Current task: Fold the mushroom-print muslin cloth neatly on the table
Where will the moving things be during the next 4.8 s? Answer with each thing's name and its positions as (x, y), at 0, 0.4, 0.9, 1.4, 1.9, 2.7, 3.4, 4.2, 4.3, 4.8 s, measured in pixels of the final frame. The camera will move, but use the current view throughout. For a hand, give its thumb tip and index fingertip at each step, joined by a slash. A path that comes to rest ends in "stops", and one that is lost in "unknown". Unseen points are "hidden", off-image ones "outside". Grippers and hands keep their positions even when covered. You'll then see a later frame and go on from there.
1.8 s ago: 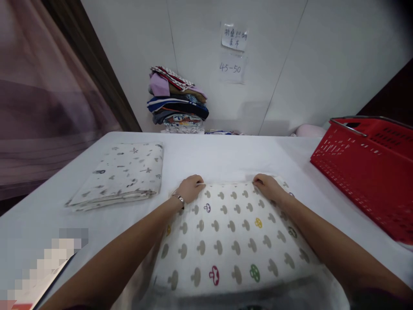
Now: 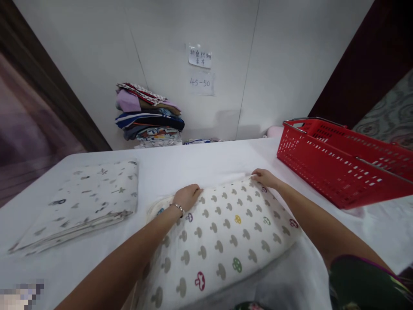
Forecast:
left hand: (201, 190)/(199, 194) (202, 190)/(199, 193) (195, 192)/(189, 193) (170, 200)/(168, 201) (185, 198)/(184, 195) (191, 194)/(190, 195) (187, 193)/(183, 195) (197, 205)/(195, 192) stops
right hand: (252, 177)/(252, 177) (252, 176)/(252, 174) (228, 200)/(223, 188) (229, 199)/(224, 188) (227, 199)/(223, 188) (208, 190)/(207, 191) (207, 190)/(205, 191) (212, 192)/(211, 183) (221, 193)/(220, 182) (257, 195)/(255, 182)

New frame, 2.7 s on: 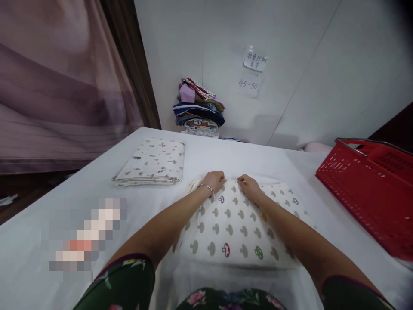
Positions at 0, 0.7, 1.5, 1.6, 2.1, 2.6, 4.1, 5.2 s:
mushroom-print muslin cloth: (242, 220) (241, 220) (240, 220) (241, 219) (241, 216) (240, 214) (253, 224) (245, 228)
left hand: (225, 180)/(223, 181) (222, 179)/(217, 179) (228, 191)/(227, 181) (229, 191)/(228, 180) (229, 191)/(228, 180) (230, 191)/(228, 180) (188, 214)/(185, 207) (192, 221)/(187, 221)
right hand: (240, 182)/(239, 183) (238, 182)/(236, 182) (244, 184)/(243, 177) (251, 188)/(252, 179) (289, 202)/(287, 190) (296, 223)/(296, 207) (262, 235)/(258, 216) (201, 186)/(199, 187)

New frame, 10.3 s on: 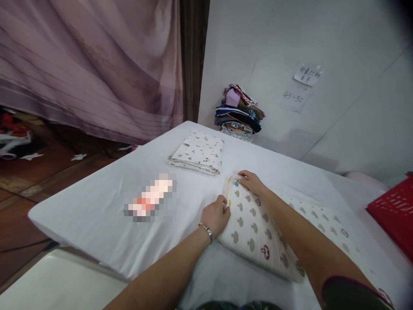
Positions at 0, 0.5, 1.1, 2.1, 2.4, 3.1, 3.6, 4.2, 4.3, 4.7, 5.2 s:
mushroom-print muslin cloth: (285, 237) (286, 236) (287, 234) (287, 235) (286, 233) (288, 233) (292, 231) (288, 232) (286, 232) (278, 231) (278, 231)
left hand: (226, 208)/(225, 204) (226, 208)/(225, 203) (227, 207)/(226, 202) (227, 207)/(226, 202) (226, 207)/(226, 202) (226, 204)/(224, 207) (228, 228)/(224, 220) (248, 193)/(244, 186) (245, 191)/(240, 186) (247, 180)/(247, 181) (247, 178)/(246, 179)
right hand: (238, 180)/(237, 176) (239, 177)/(237, 178) (237, 178)/(234, 179) (237, 178)/(235, 177) (237, 177)/(236, 178) (239, 188)/(236, 178) (234, 195)/(233, 184) (241, 199)/(236, 187) (254, 195)/(248, 187) (273, 189)/(268, 189) (272, 188)/(269, 189)

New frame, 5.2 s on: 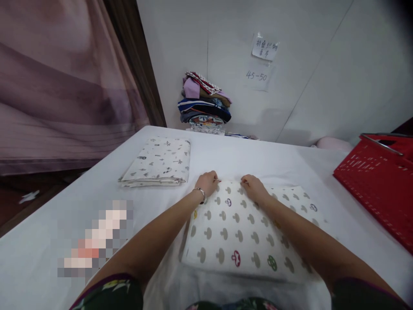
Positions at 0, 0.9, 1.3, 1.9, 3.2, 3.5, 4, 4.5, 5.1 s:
left hand: (217, 180)/(217, 181) (218, 179)/(216, 181) (218, 181)/(216, 182) (216, 181)/(215, 181) (232, 196)/(230, 184) unknown
right hand: (244, 183)/(242, 184) (243, 183)/(241, 185) (240, 182)/(238, 184) (231, 191)/(229, 182) (282, 190)/(286, 182) (287, 195)/(290, 186) (301, 206)/(302, 197) (310, 215)/(309, 205) (315, 233)/(316, 216)

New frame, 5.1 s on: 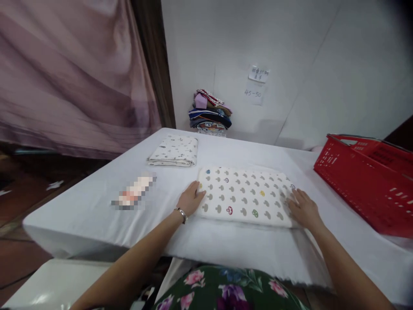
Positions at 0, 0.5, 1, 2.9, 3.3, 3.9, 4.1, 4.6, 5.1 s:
mushroom-print muslin cloth: (245, 195) (250, 196) (249, 196) (235, 191) (239, 191) (249, 198) (249, 196) (248, 200) (247, 200)
left hand: (204, 192)/(201, 184) (202, 182)/(196, 178) (208, 175)/(201, 176) (201, 176)/(191, 167) unknown
right hand: (289, 200)/(292, 191) (261, 206)/(259, 196) (251, 209)/(250, 199) (291, 197)/(292, 202) (298, 200)/(300, 202) (295, 205)/(297, 199) (264, 204)/(261, 199) (204, 209)/(203, 200) (202, 210)/(202, 204)

